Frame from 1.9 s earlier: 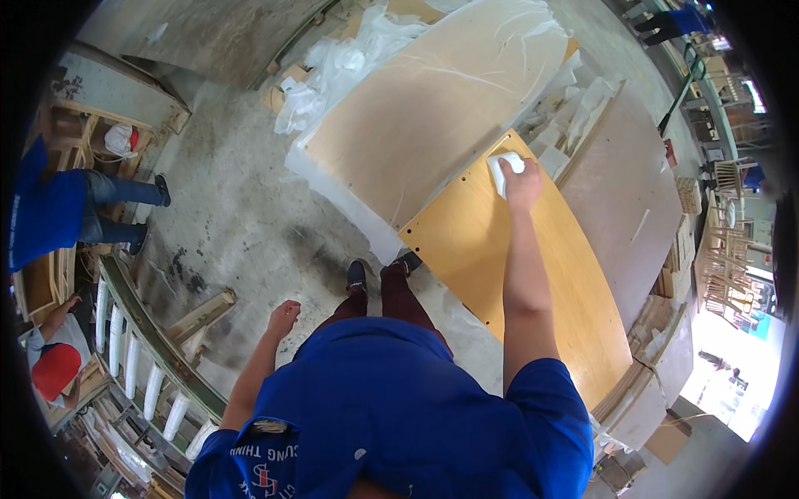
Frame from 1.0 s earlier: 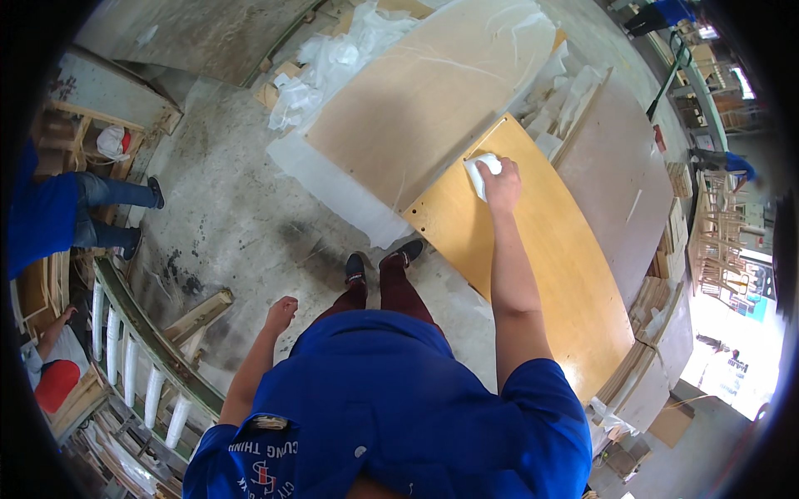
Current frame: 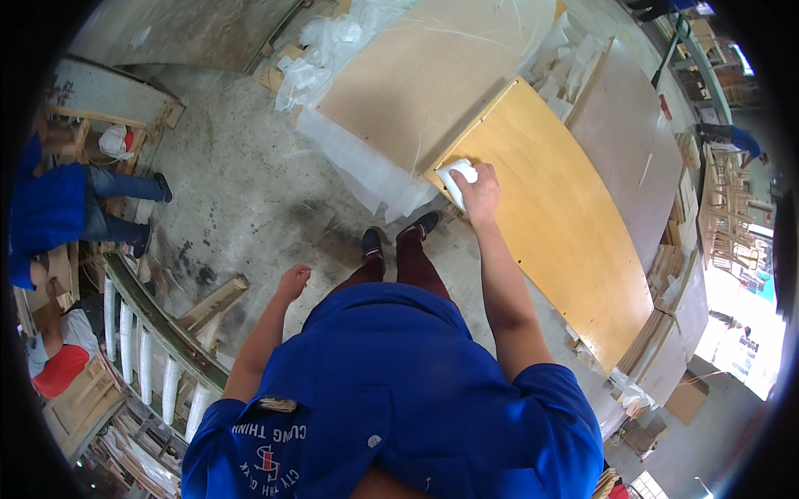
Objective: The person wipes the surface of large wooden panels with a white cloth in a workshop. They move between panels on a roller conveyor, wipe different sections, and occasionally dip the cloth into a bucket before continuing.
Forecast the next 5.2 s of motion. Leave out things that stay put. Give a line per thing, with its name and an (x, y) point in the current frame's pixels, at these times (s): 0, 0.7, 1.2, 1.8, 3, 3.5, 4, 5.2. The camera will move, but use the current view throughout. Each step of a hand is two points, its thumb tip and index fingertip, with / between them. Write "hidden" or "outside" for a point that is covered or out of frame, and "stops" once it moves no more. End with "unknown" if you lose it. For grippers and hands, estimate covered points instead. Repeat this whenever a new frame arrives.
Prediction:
white plastic glue piping bag: (456, 180) (459, 190) (465, 199) (504, 248) (553, 313) (566, 328) (574, 336) (593, 361)
left hand: (312, 268)/(312, 268) (307, 266)/(308, 264) (305, 258)/(305, 257) (323, 242)/(321, 241) (378, 244)/(375, 239) (413, 255)/(410, 248) (429, 262)/(425, 253) (469, 273)/(464, 264)
right hand: (455, 173)/(469, 169) (456, 183)/(472, 184) (462, 195)/(479, 196) (506, 243)/(518, 248) (557, 307)/(563, 314) (568, 324)/(573, 329) (576, 332)/(580, 337) (596, 358)/(596, 365)

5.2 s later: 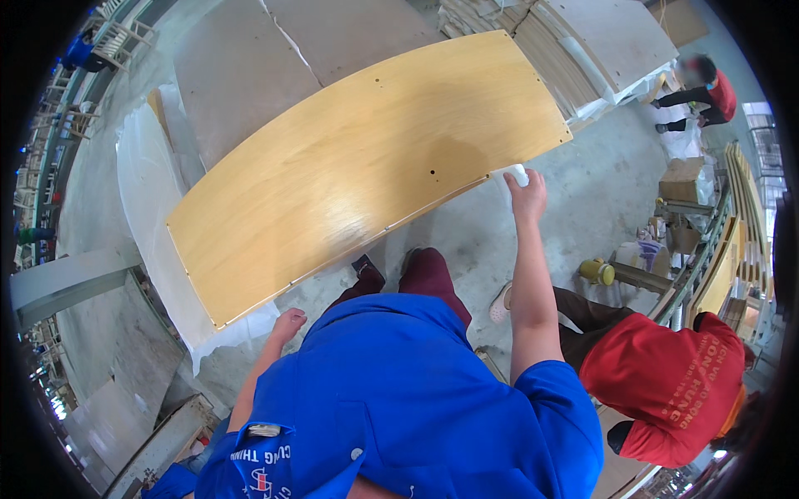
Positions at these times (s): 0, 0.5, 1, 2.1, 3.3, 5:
white plastic glue piping bag: (513, 178) (502, 180) (520, 169) (576, 147) (518, 33) (561, 94)
left hand: (309, 315)/(307, 310) (362, 292)/(357, 287) (374, 297)/(367, 293) (395, 273)/(387, 269) (412, 304)/(402, 302) (403, 295)/(392, 289)
right hand: (508, 173)/(524, 172) (500, 179)/(512, 176) (520, 169)/(529, 164) (576, 144)/(584, 146) (516, 26)/(523, 25) (558, 88)/(566, 87)

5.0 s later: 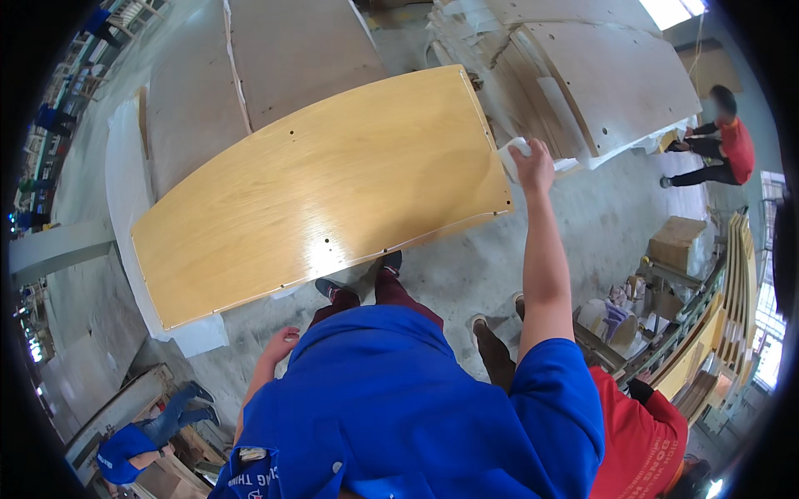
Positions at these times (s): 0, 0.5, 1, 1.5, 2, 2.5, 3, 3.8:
white plastic glue piping bag: (516, 153) (533, 203) (528, 203) (335, 127) (309, 125) (317, 150) (341, 222) (346, 247)
left hand: (305, 339)/(301, 328) (301, 328)/(299, 318) (298, 329)/(295, 318) (280, 355)/(278, 347) (267, 361)/(266, 355) (261, 356)/(260, 349) (252, 344)/(251, 334) (261, 352)/(260, 342)
right hand: (512, 146)/(526, 144) (529, 199)/(542, 198) (527, 185)/(532, 186) (327, 113)/(343, 106) (299, 118)/(314, 107) (310, 144)/(325, 136) (335, 216)/(352, 210) (343, 248)/(354, 236)

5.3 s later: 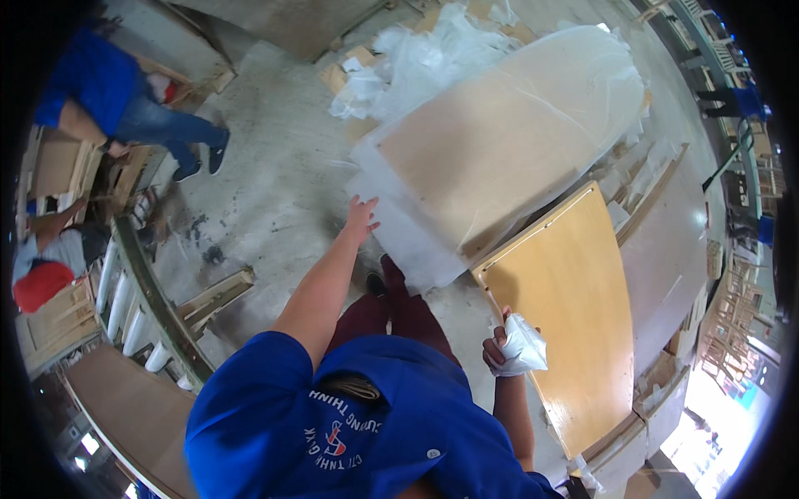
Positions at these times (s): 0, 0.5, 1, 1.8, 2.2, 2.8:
white plastic glue piping bag: (521, 346) (534, 317) (510, 288) (442, 240) (434, 264) (402, 372)
translucent white foam sheet: (493, 147) (534, 122) hidden (427, 43) (445, 52) hidden
left hand: (375, 196)/(356, 194) (448, 195)/(442, 204) unknown
right hand: (539, 329)/(503, 310) (558, 304)/(525, 272) (541, 282)/(523, 235) (482, 256)/(461, 202) (469, 279)/(472, 229) (427, 386)/(435, 367)

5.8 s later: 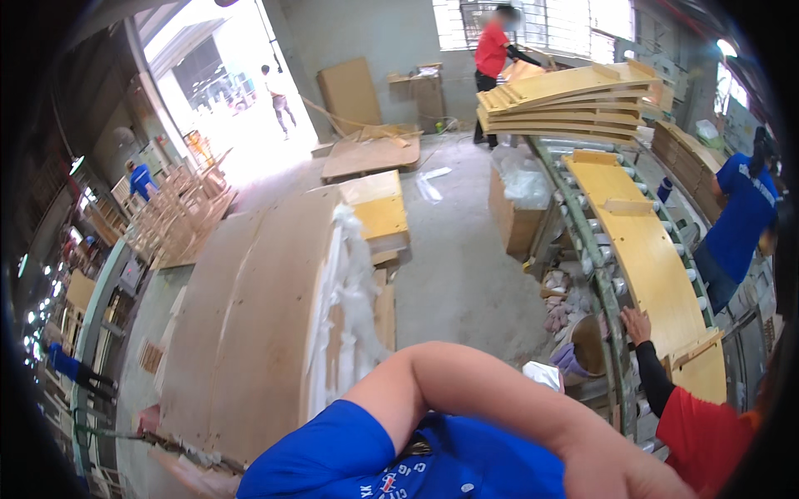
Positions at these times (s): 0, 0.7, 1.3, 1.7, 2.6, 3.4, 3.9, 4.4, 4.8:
white plastic glue piping bag: (543, 377) (581, 273) (625, 328) (657, 365) (638, 321) (629, 298) (650, 359) (665, 377) (675, 365)
right hand: (557, 364)/(531, 363) (598, 275)/(579, 260) (641, 336)/(639, 316) (669, 376)/(669, 359) (654, 336)/(654, 314) (646, 309)/(641, 288) (661, 378)/(667, 357) (674, 396)/(678, 373) (681, 381)/(684, 356)

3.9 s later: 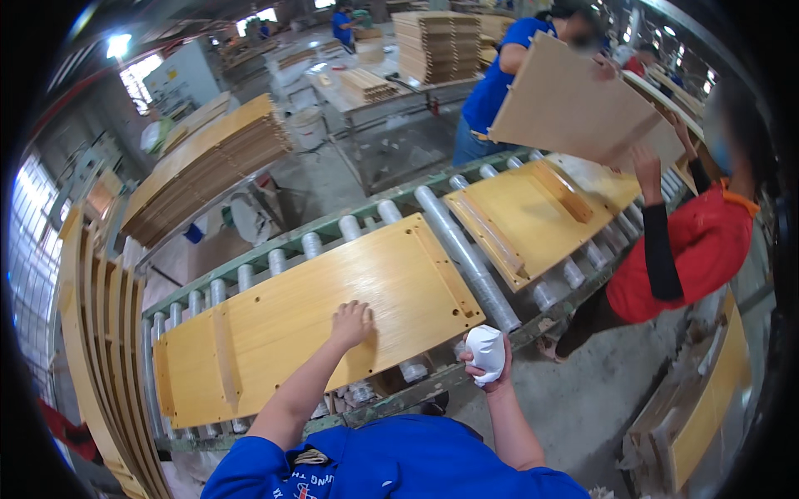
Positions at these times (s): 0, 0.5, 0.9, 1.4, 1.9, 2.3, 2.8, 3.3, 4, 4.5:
white plastic glue piping bag: (486, 354) (493, 313) (473, 297) (474, 281) (468, 266) (439, 246) (428, 235) (440, 253) (477, 313) (475, 279)
left hand: (374, 322)/(367, 304) (368, 325)/(362, 309) (366, 330)/(361, 312) (361, 335)/(357, 317) stops
right hand: (507, 330)/(481, 327) (514, 293)/(483, 289) (488, 279)/(456, 278) (491, 265)/(459, 263) (479, 251)/(470, 255) (438, 238)/(447, 242) (424, 235)/(437, 232) (435, 257)/(446, 255) (476, 314)/(487, 313) (481, 266)/(482, 267)

